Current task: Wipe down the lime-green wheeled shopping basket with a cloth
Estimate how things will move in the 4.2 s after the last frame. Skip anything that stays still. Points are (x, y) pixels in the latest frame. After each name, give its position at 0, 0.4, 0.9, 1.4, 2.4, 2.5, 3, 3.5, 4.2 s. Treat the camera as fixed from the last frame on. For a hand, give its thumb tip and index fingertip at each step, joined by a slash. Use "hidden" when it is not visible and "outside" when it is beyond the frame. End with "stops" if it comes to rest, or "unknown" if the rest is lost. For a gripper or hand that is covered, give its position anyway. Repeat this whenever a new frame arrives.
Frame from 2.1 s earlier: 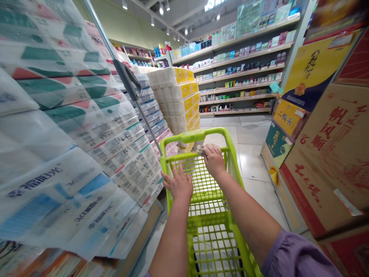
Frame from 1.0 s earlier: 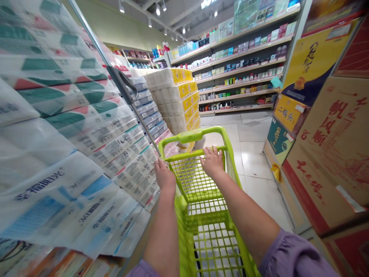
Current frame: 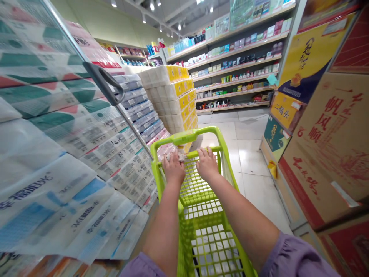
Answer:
lime-green wheeled shopping basket: (203, 209) (203, 209) (203, 209) (203, 210) (204, 210) (203, 209) (202, 209) (200, 209) (201, 202)
small pale cloth: (171, 152) (168, 150) (174, 152) (169, 153) (190, 155) (177, 153) (174, 152) (179, 154) (178, 153)
left hand: (180, 162)/(177, 151) (174, 159)/(174, 147) (178, 159)/(173, 148) (175, 158)/(170, 153) (184, 159)/(187, 152) (181, 159)/(182, 152) stops

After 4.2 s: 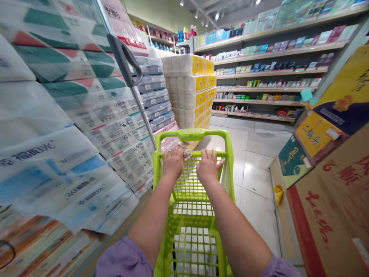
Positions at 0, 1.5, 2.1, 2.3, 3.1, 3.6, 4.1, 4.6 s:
small pale cloth: (182, 152) (194, 155) (204, 148) (208, 149) (211, 150) (200, 148) (203, 146) (215, 146)
right hand: (201, 162)/(202, 151) (201, 159)/(202, 148) (208, 158)/(200, 150) (207, 157)/(204, 146) (210, 159)/(205, 148) (204, 160)/(197, 150) (208, 158)/(200, 150) (212, 158)/(206, 149)

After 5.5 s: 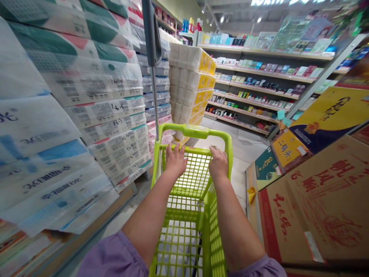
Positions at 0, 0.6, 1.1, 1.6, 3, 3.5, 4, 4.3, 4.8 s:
small pale cloth: (213, 151) (209, 149) (207, 148) (195, 147) (202, 146) (212, 150) (192, 144) (198, 146) (197, 146)
left hand: (186, 158)/(183, 147) (186, 159)/(183, 147) (188, 159)/(183, 146) (188, 159)/(183, 146) (187, 158)/(183, 146) (183, 151)/(183, 145) (185, 153)/(183, 143) (188, 156)/(184, 143) (188, 157)/(186, 145)
right hand: (217, 159)/(212, 148) (210, 156)/(204, 148) (207, 156)/(202, 147) (199, 159)/(194, 146) (204, 159)/(197, 146) (210, 158)/(207, 145) (200, 158)/(193, 147) stops

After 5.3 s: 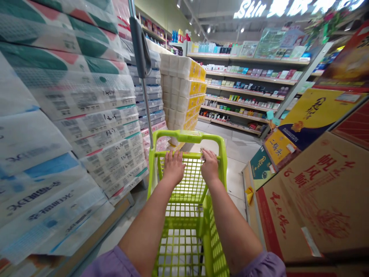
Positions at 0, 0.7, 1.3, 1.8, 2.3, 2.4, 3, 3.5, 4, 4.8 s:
lime-green wheeled shopping basket: (186, 209) (188, 209) (188, 210) (186, 217) (191, 247) (191, 250) (189, 260) outside outside (195, 254)
small pale cloth: (204, 155) (186, 135) (220, 135) (221, 157) (222, 208) (222, 219) outside outside outside outside
left hand: (184, 164)/(181, 152) (184, 166)/(182, 154) (184, 165)/(184, 154) (182, 166)/(184, 153) outside/(208, 276) outside outside outside outside outside
right hand: (207, 158)/(202, 149) (188, 139)/(184, 133) (218, 142)/(216, 137) (222, 158)/(224, 159) (227, 208)/(225, 196) (229, 220)/(225, 206) outside outside outside outside

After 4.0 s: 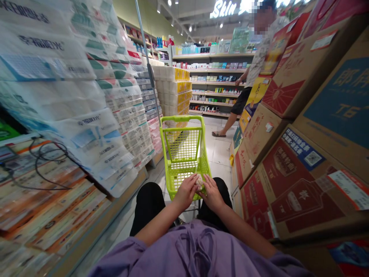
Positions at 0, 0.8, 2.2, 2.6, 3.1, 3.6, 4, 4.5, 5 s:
lime-green wheeled shopping basket: (184, 163) (183, 161) (172, 152) (174, 153) (176, 151) (184, 150) (187, 151) (190, 153) (191, 153)
small pale cloth: (198, 182) (183, 185) (186, 171) (183, 163) (176, 153) (184, 153) (182, 154) (170, 151) (170, 153)
left hand: (197, 187)/(200, 177) (176, 187)/(179, 186) (179, 175)/(184, 170) (178, 168)/(183, 162) (170, 157)/(174, 153) (178, 156)/(182, 150) (175, 158)/(180, 153) (164, 158)/(168, 150) (169, 156)/(168, 150)
right hand: (200, 191)/(199, 181) (188, 194)/(184, 186) (191, 184)/(188, 167) (193, 172)/(188, 167) (206, 167)/(201, 163) (209, 158)/(204, 151) (192, 156)/(186, 149) (157, 101)/(154, 106) (175, 150)/(171, 145)

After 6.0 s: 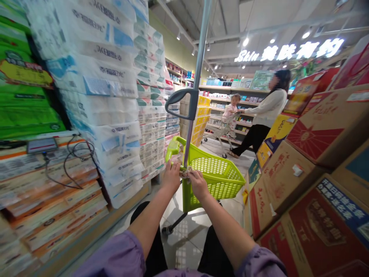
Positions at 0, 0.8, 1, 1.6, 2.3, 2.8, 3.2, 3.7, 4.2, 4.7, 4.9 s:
lime-green wheeled shopping basket: (206, 177) (207, 180) (209, 182) (209, 183) stops
small pale cloth: (186, 174) (181, 179) (181, 189) (184, 190) (182, 186) (182, 185) (181, 184) (181, 192) (182, 186) (182, 187) (182, 194)
left hand: (176, 173)/(180, 164) (175, 176)/(179, 167) (175, 179)/(180, 168) (181, 180)/(182, 169) (176, 180)/(181, 170) stops
right hand: (189, 177)/(184, 174) (185, 187)/(180, 183) (185, 187)/(179, 184) (186, 193)/(182, 190) (183, 193)/(178, 190) (183, 192)/(178, 188) (184, 191)/(179, 187) (185, 192)/(180, 190) (186, 193)/(179, 190) stops

